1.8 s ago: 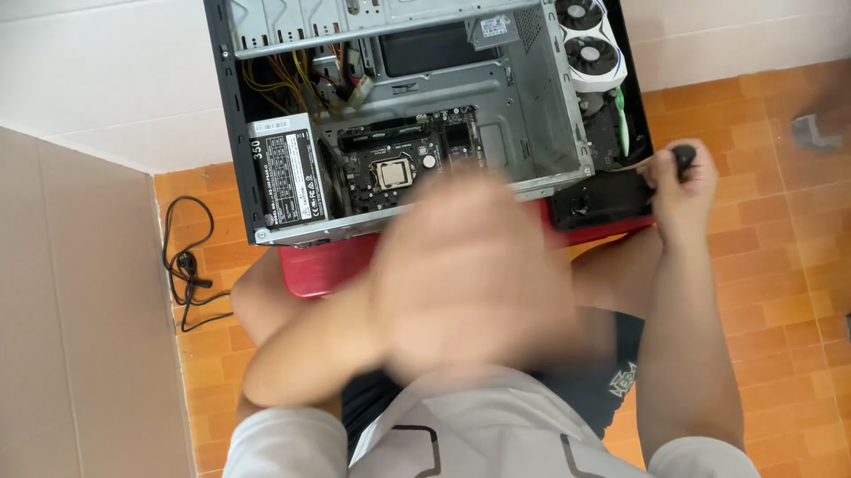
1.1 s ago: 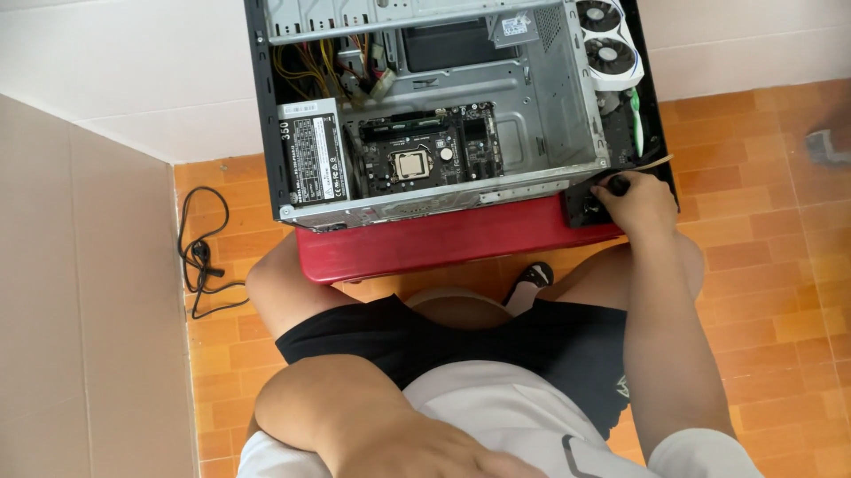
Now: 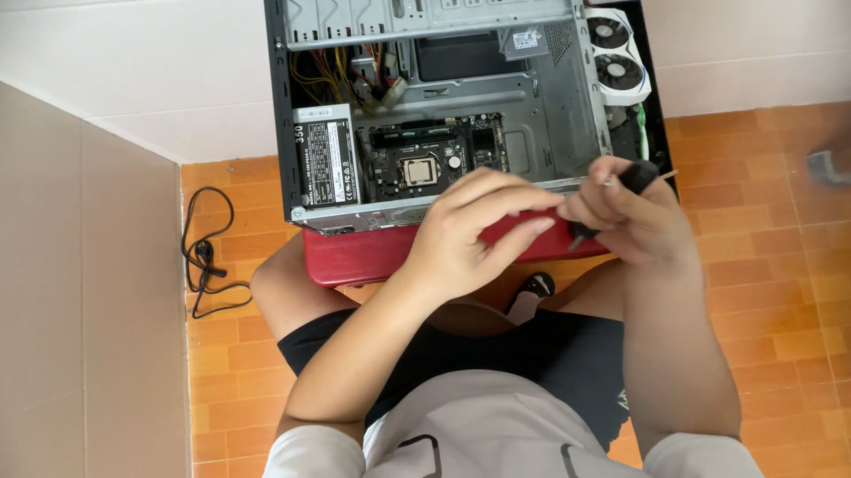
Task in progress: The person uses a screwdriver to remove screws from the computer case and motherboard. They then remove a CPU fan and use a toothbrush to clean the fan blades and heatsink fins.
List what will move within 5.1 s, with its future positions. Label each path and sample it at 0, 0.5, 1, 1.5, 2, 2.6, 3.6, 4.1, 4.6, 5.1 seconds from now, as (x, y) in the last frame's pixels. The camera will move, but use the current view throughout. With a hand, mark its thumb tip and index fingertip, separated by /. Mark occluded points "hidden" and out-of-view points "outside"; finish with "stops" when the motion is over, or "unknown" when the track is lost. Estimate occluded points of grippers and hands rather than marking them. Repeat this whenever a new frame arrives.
black-handled screwdriver: (616, 199) (559, 140) (514, 52) (484, 24) (496, 1) outside (488, 3) (482, 10) (480, 11) (471, 22)
small silver screw: hidden (529, 130) (472, 20) (417, 6) (423, 12) (430, 14) (428, 22) (426, 33) (424, 32) (418, 38)
left hand: (547, 222)/(555, 201) (523, 140)/(532, 114) (471, 26)/(479, 7) (424, 13)/(419, 4) (424, 22)/(425, 14) (430, 28)/(433, 10) (427, 29)/(435, 13) (431, 40)/(438, 17) (427, 40)/(434, 12) (423, 46)/(432, 21)
right hand: (606, 186)/(597, 189) (532, 129)/(524, 150) (475, 21)/(466, 30) outside outside outside outside outside/(478, 8) outside/(478, 8) (469, 1)/(456, 21)

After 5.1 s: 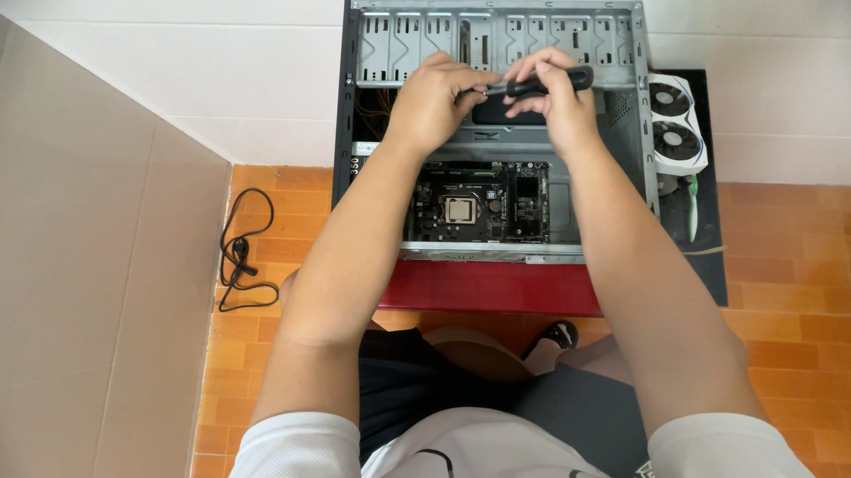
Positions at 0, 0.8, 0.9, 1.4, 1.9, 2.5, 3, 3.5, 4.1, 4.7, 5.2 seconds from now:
black-handled screwdriver: (536, 84) (500, 102) (500, 101) (503, 100) (508, 91) (488, 120) (473, 130) (452, 123) (452, 125) (435, 131) (433, 134)
left hand: (485, 98)/(497, 77) (450, 116)/(471, 70) (449, 118)/(469, 67) (454, 116)/(477, 62) (452, 105)/(478, 62) (443, 136)/(447, 131) (422, 141)/(424, 145) (419, 137)/(425, 141) (415, 141)/(418, 144) (402, 129)/(405, 141) (403, 132)/(401, 138)
right hand: (537, 65)/(521, 81) (484, 95)/(479, 83) (484, 94)/(478, 79) (497, 84)/(484, 64) (510, 75)/(498, 54) (463, 121)/(458, 120) (450, 129)/(451, 135) (431, 132)/(429, 131) (426, 132)/(429, 130) (418, 142)/(412, 133) (419, 147)/(410, 133)

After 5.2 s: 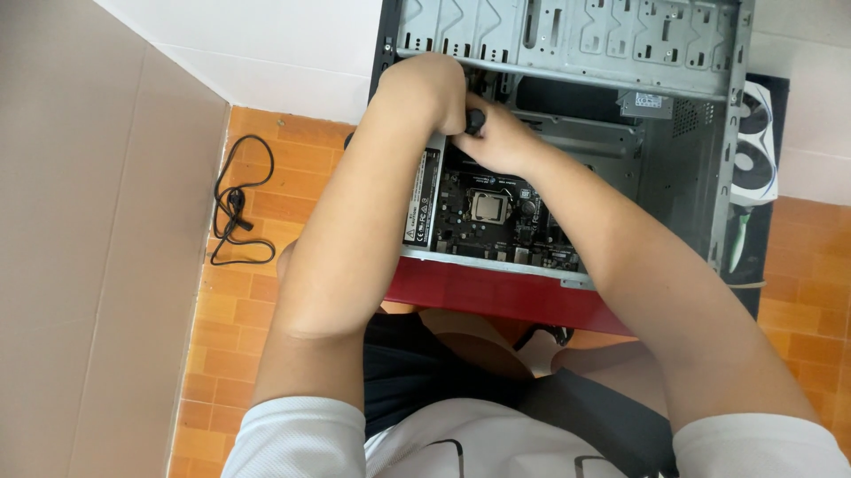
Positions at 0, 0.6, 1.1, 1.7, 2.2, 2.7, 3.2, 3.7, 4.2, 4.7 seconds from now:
left hand: (444, 121)/(440, 127) (473, 117)/(455, 111) (461, 121)/(453, 106) (473, 129)/(459, 108) (478, 126)/(472, 117) (442, 116)/(492, 71) (460, 134)/(461, 105) (440, 121)/(452, 125) (447, 131)/(467, 134) (478, 142)/(455, 120)
right hand: (456, 136)/(447, 116) (462, 140)/(465, 136) (479, 150)/(488, 163) (491, 151)/(476, 159) (478, 142)/(481, 153) (473, 128)/(467, 133) (468, 116)/(468, 139) (468, 113)/(469, 139) (466, 113)/(467, 133) (470, 110)/(468, 146)

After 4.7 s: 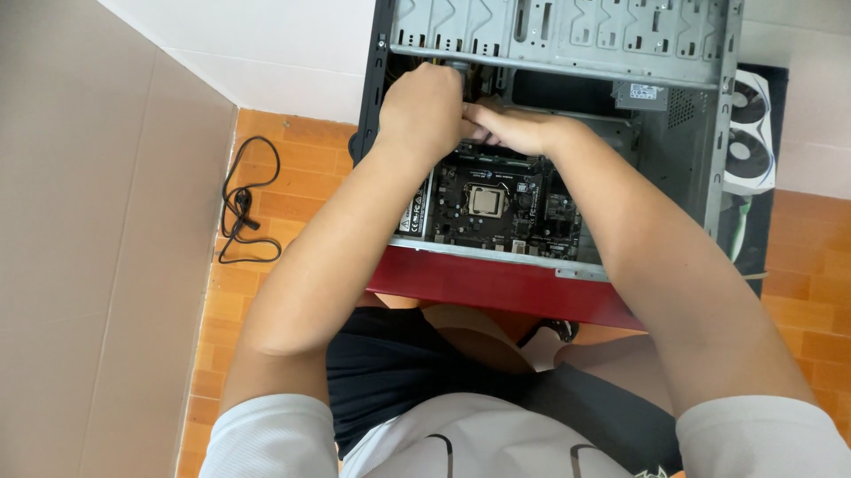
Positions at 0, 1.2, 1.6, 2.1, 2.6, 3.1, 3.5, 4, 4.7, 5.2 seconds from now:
left hand: (471, 135)/(448, 114) (440, 118)/(449, 118) (440, 120)/(449, 121) (450, 122)/(451, 118) (448, 119)/(448, 118) (446, 116)/(458, 115) (454, 123)/(458, 109) (453, 128)/(459, 106) (440, 124)/(451, 128) (447, 119)/(453, 127)

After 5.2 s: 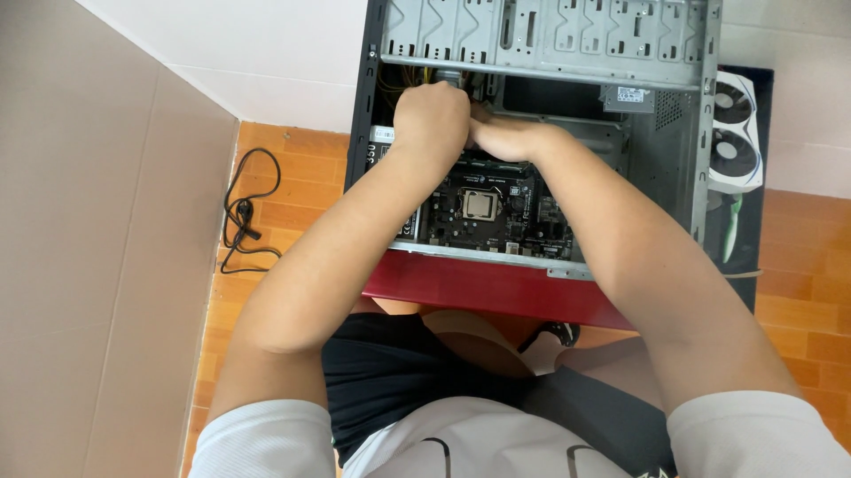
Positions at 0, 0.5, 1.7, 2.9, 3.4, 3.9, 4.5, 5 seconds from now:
left hand: (439, 124)/(445, 132) (440, 126)/(440, 130) (444, 129)/(441, 129) (452, 141)/(452, 127) (456, 144)/(453, 129) (452, 130)/(448, 122) (435, 132)/(441, 129) (453, 134)/(451, 122)
right hand: (452, 114)/(454, 131) (447, 115)/(461, 123) (474, 111)/(459, 138) (484, 113)/(463, 136) (489, 134)/(469, 141) (549, 138)/(525, 141) (578, 140)/(559, 135) (571, 146)/(557, 141)

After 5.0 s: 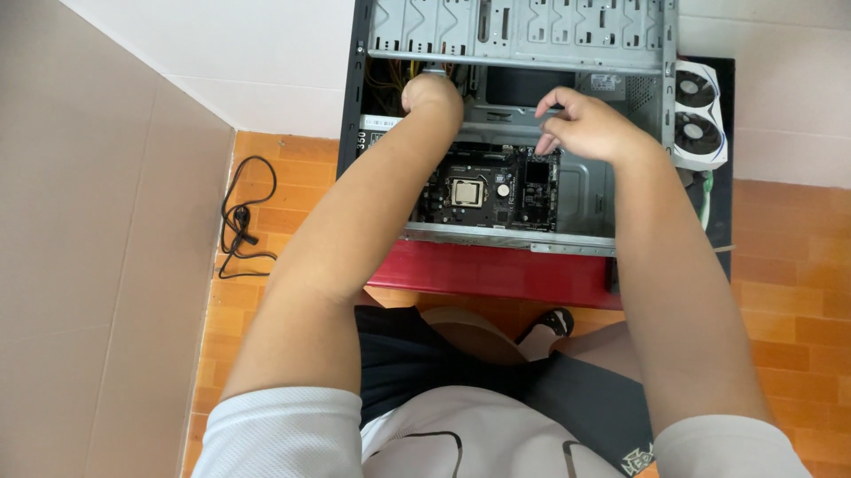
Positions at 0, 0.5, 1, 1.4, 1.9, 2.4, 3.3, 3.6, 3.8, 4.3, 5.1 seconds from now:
black-handled screwdriver: hidden hidden hidden (506, 122) (510, 121) (520, 114) stops
small silver screw: hidden hidden hidden hidden hidden hidden (636, 274) (636, 274) (636, 274) (629, 274) (670, 248)
left hand: (440, 126)/(438, 116) (435, 124)/(431, 119) (467, 110)/(450, 119) (514, 133)/(493, 126) (518, 131)/(490, 131) (528, 122)/(510, 119) stops
right hand: (547, 124)/(534, 122) (556, 117)/(543, 117) (566, 108)/(556, 104) (563, 108)/(550, 104) (574, 124)/(576, 124) (682, 224)/(685, 230) (653, 276)/(643, 272) (650, 274)/(645, 269) (645, 273)/(640, 270) (635, 278)/(633, 275) (671, 252)/(668, 254)

